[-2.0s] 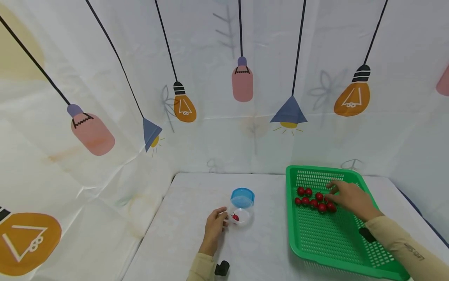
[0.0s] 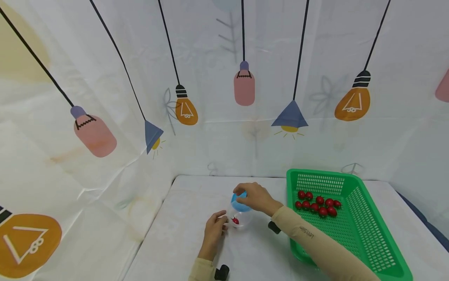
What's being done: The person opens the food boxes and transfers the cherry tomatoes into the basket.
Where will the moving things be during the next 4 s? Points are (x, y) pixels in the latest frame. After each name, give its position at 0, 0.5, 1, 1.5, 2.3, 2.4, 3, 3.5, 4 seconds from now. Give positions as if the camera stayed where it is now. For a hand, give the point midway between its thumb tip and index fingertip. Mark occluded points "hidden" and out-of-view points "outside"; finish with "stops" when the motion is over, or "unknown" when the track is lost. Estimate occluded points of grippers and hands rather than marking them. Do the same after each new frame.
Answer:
red cherry tomato: (236, 221) (236, 221) (235, 219) (236, 219) (235, 208) (237, 207) (257, 192) (292, 183) (309, 201)
right hand: (236, 199) (232, 213) (235, 223) (236, 226) (235, 213) (237, 210) (257, 196) (292, 186) (311, 204)

